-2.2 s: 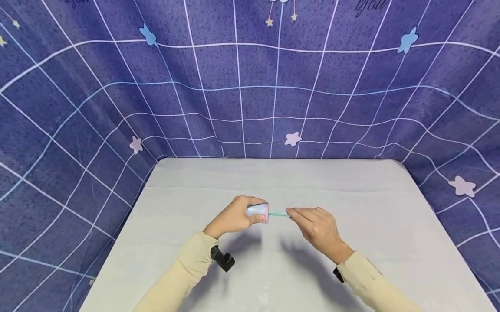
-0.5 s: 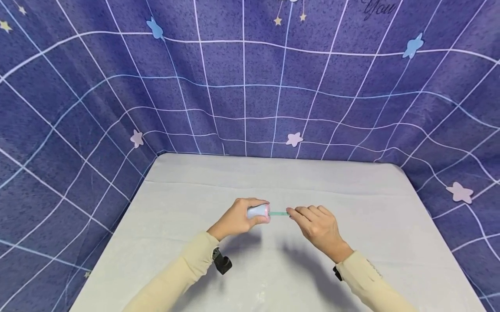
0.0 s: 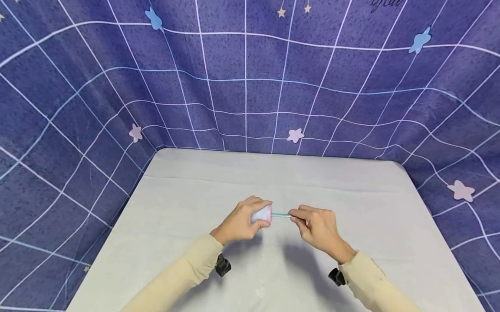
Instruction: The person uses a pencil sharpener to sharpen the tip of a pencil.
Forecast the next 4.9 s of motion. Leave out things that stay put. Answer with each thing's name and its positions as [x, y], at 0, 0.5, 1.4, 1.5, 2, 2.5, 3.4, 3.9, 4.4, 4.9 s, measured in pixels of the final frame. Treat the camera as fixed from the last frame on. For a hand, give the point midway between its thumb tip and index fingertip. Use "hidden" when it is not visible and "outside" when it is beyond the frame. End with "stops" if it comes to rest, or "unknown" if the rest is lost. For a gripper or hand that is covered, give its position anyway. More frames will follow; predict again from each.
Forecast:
light blue and pink pencil sharpener: [263, 214] [268, 224] [259, 206] [259, 206] [260, 209] [268, 222] [260, 211] [258, 208] [262, 217] [266, 223]
right hand: [284, 215] [285, 226] [286, 208] [286, 209] [284, 213] [285, 221] [285, 212] [285, 210] [284, 219] [284, 225]

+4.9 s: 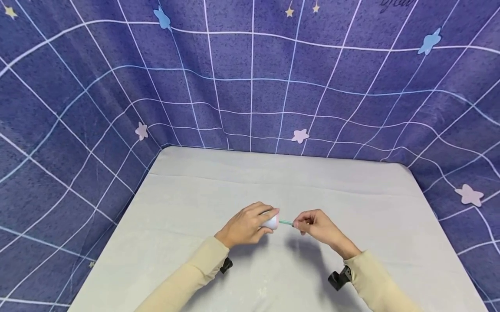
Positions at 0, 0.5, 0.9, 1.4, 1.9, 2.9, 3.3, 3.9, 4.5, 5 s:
light blue and pink pencil sharpener: [270, 223] [265, 207] [263, 205] [264, 211] [274, 220] [263, 208] [265, 207] [271, 226] [263, 209] [264, 211]
green pencil: [291, 224] [292, 209] [292, 209] [292, 214] [296, 220] [292, 212] [293, 211] [292, 226] [290, 211] [290, 215]
left hand: [272, 220] [267, 207] [267, 207] [269, 213] [275, 217] [268, 210] [270, 208] [272, 223] [267, 209] [267, 213]
right hand: [288, 225] [289, 210] [290, 208] [288, 214] [293, 222] [290, 211] [289, 212] [289, 228] [287, 210] [286, 214]

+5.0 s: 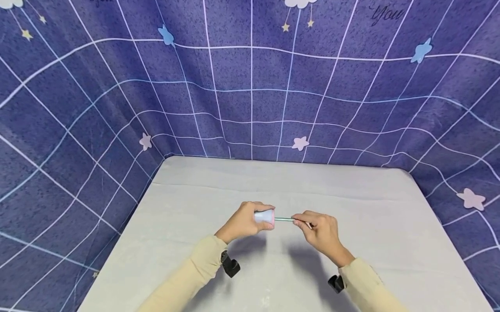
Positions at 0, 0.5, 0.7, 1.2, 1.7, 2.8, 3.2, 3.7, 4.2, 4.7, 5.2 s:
light blue and pink pencil sharpener: [265, 217] [266, 230] [265, 229] [264, 217] [264, 218] [268, 221] [264, 214] [262, 217] [270, 229] [266, 215] [264, 215]
green pencil: [291, 220] [289, 230] [287, 229] [289, 220] [288, 226] [294, 222] [292, 217] [291, 221] [292, 227] [292, 214] [292, 219]
right hand: [287, 220] [285, 232] [284, 231] [286, 219] [285, 224] [288, 224] [289, 216] [289, 219] [288, 229] [290, 214] [291, 218]

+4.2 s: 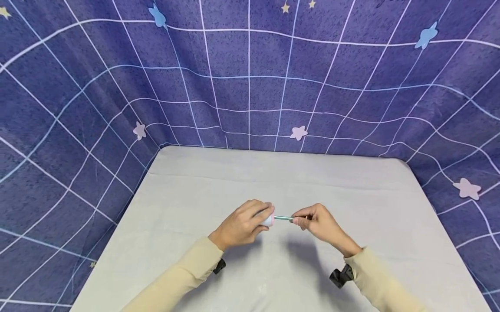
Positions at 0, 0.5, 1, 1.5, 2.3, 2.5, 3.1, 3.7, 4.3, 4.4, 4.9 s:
light blue and pink pencil sharpener: [268, 220] [264, 207] [262, 207] [267, 215] [263, 211] [262, 208] [262, 209] [270, 222] [262, 204] [261, 203] [262, 208]
green pencil: [290, 218] [290, 205] [290, 211] [294, 215] [289, 211] [289, 211] [287, 212] [288, 219] [290, 205] [290, 205] [290, 213]
left hand: [267, 217] [267, 205] [266, 208] [273, 214] [267, 210] [267, 207] [266, 209] [271, 218] [266, 203] [266, 202] [268, 209]
right hand: [286, 221] [288, 205] [289, 209] [290, 215] [285, 215] [285, 211] [283, 210] [284, 221] [287, 204] [289, 203] [287, 211]

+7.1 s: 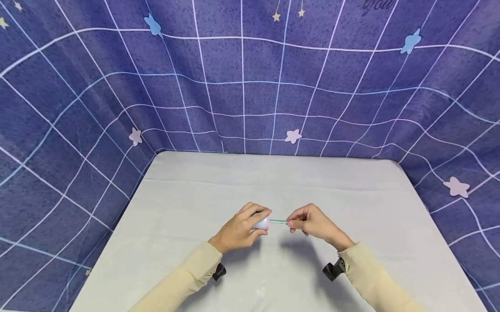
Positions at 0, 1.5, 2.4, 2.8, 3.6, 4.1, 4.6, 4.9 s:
light blue and pink pencil sharpener: [262, 224] [264, 226] [255, 209] [257, 218] [265, 224] [257, 214] [255, 215] [259, 220]
green pencil: [285, 222] [286, 224] [285, 212] [285, 219] [285, 222] [286, 213] [283, 216] [280, 222]
left hand: [265, 222] [266, 224] [261, 209] [263, 219] [266, 221] [261, 214] [260, 214] [258, 218]
right hand: [281, 225] [283, 227] [284, 211] [280, 219] [282, 226] [284, 211] [280, 215] [275, 224]

